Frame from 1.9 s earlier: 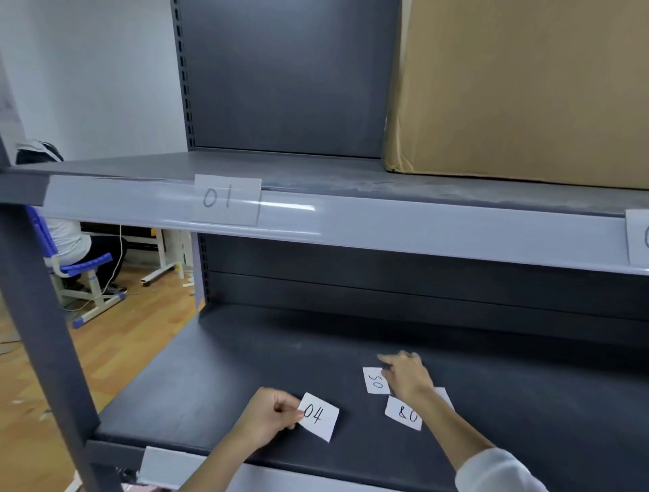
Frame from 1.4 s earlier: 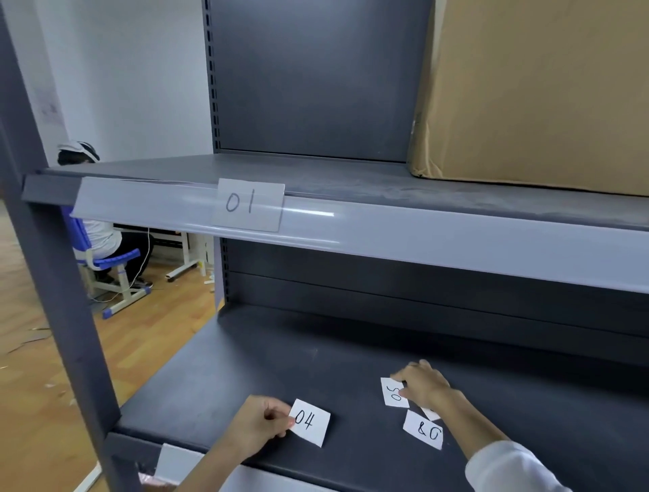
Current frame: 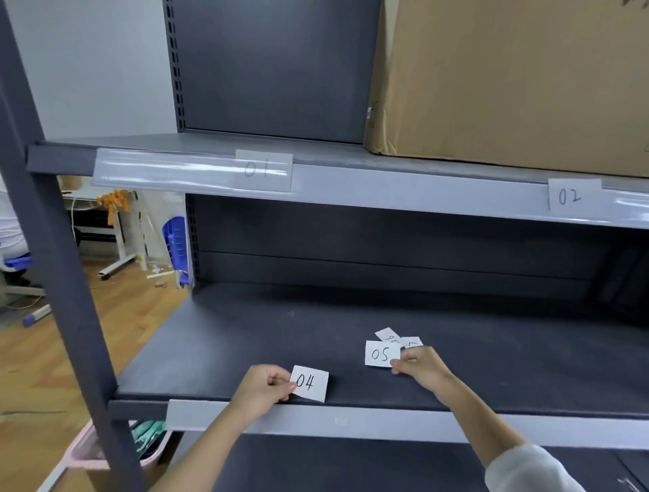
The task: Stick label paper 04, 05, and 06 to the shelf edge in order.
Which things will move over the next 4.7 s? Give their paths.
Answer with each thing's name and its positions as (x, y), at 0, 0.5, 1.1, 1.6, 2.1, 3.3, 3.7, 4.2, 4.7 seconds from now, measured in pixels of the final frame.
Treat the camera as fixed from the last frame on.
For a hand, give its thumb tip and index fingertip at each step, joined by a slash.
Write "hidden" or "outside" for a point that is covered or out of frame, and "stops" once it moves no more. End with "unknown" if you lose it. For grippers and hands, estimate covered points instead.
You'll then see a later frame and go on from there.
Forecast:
white paper label 04: (309, 383) (344, 410) (326, 367) (309, 351) (306, 351) (271, 410) (254, 391) (234, 383) (227, 398)
white paper label 05: (382, 354) (364, 392) (391, 340) (390, 339) (389, 336) (338, 375) stops
white paper label 06: (387, 336) (387, 336) (387, 336) (387, 336) (383, 330) (329, 375) hidden hidden hidden
left hand: (293, 384)/(296, 386) (326, 411)/(333, 417) (310, 367)/(315, 370) (293, 353)/(298, 353) (289, 354)/(295, 353) (251, 415)/(257, 420) (236, 394)/(241, 396) (193, 478)/(215, 435) (187, 408)/(196, 412)
right hand: (391, 362)/(395, 375) (373, 399)/(379, 416) (401, 350)/(395, 338) (397, 335)/(397, 337) (391, 332)/(396, 326) (335, 367)/(336, 355) (267, 381)/(265, 381) (245, 373)/(245, 377) (238, 389)/(236, 393)

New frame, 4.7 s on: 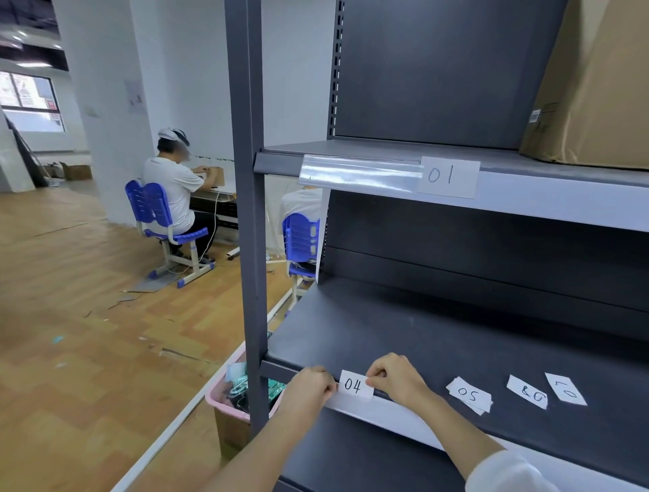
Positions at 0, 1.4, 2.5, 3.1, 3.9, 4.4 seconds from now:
white paper label 04: (356, 384) (357, 399) stops
white paper label 05: (469, 394) (469, 394) (640, 464) (635, 481) (613, 491) outside
left hand: (322, 383)/(327, 390) (457, 444)/(460, 430) outside/(589, 488) (582, 462)/(580, 464) (578, 459)/(573, 463) (489, 477)/(492, 469)
right hand: (367, 379)/(364, 382) (482, 398)/(484, 392) outside (647, 469)/outside (642, 479)/(644, 485) (488, 402)/(495, 401)

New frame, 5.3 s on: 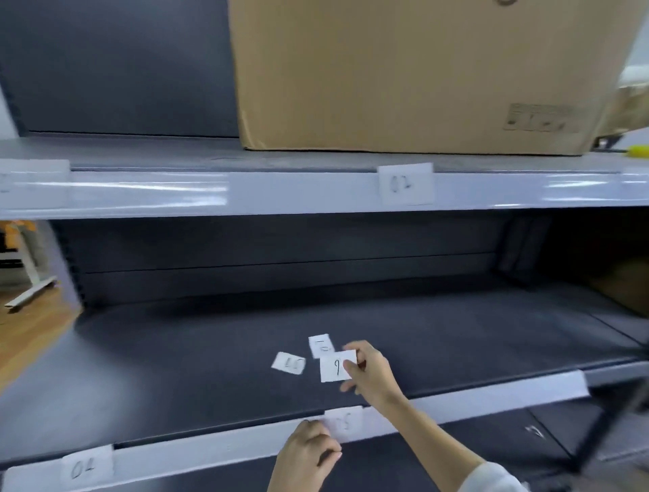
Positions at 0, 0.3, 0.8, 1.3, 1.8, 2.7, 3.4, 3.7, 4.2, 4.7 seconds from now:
white paper label 06: (339, 365) (456, 367) (570, 361) (547, 347) (540, 366) (530, 374) (533, 391) (525, 391) (552, 384) (552, 384)
left hand: (340, 458)/(335, 464) (451, 461)/(449, 456) (521, 418)/(531, 413) (521, 406)/(526, 400) (507, 426)/(521, 410) (517, 376)/(515, 378) (519, 373)/(513, 373) (515, 378)/(511, 378) (485, 431)/(494, 420) (299, 445)/(304, 439)
right hand: (350, 363)/(341, 352) (475, 378)/(475, 382) (588, 363)/(578, 353) (562, 337)/(543, 338) (548, 356)/(558, 359) (543, 358)/(535, 362) (553, 367)/(539, 376) (585, 420)/(574, 404) (530, 400)/(527, 395) (385, 380)/(378, 377)

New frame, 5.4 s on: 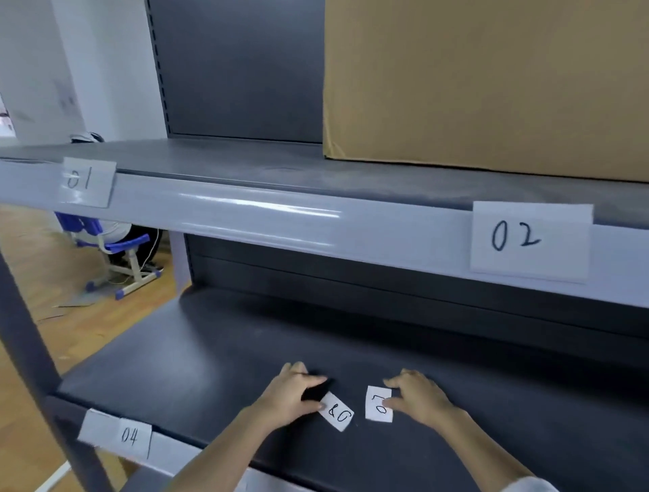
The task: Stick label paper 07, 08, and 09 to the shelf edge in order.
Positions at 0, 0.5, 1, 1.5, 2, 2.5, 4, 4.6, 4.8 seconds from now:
white paper label 07: (379, 404) (383, 399) (402, 413) (390, 439) outside outside outside outside outside
white paper label 08: (336, 411) (338, 412) (336, 408) (304, 426) outside outside outside stops
left hand: (326, 398)/(329, 366) (331, 400)/(341, 380) (329, 403)/(324, 392) (294, 416)/(290, 407) outside outside outside outside outside
right hand: (381, 400)/(384, 393) (385, 399)/(396, 387) (420, 406)/(416, 410) (414, 439)/(410, 437) outside outside outside outside outside

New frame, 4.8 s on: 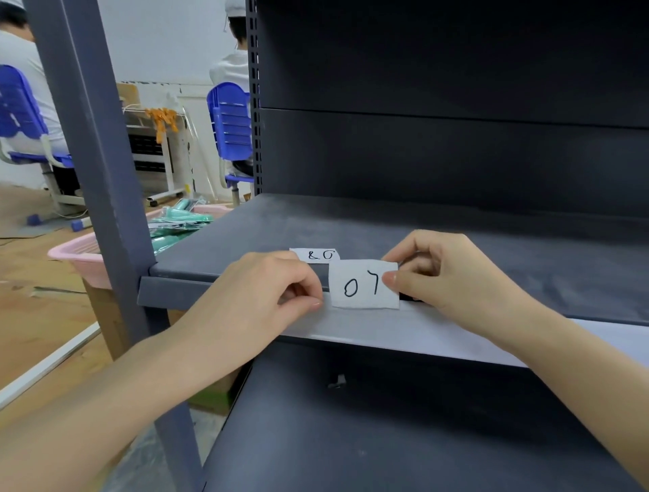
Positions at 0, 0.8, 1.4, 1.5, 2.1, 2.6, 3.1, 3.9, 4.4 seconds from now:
white paper label 07: (363, 284) (359, 311) stops
white paper label 08: (315, 256) (315, 256) (315, 256) (315, 256) (342, 193) (536, 248) outside outside hidden
left hand: (322, 293)/(326, 304) (325, 298)/(327, 303) (311, 299)/(316, 305) (310, 300)/(317, 301) (315, 240)/(313, 230) (488, 252)/(512, 258) outside outside unknown
right hand: (376, 272)/(378, 273) (367, 292)/(380, 307) (325, 249)/(324, 222) (326, 252)/(327, 247) (352, 215)/(348, 227) (553, 277)/(558, 302) outside outside unknown

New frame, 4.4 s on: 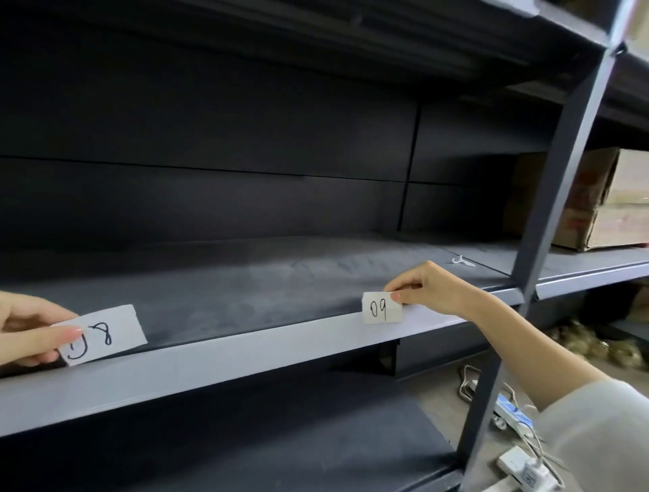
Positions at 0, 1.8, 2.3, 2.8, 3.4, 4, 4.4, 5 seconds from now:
white paper label 08: hidden hidden (123, 325) (51, 342) (115, 318) (122, 329) (122, 346) (116, 341)
white paper label 09: hidden hidden (416, 310) hidden hidden (343, 325) stops

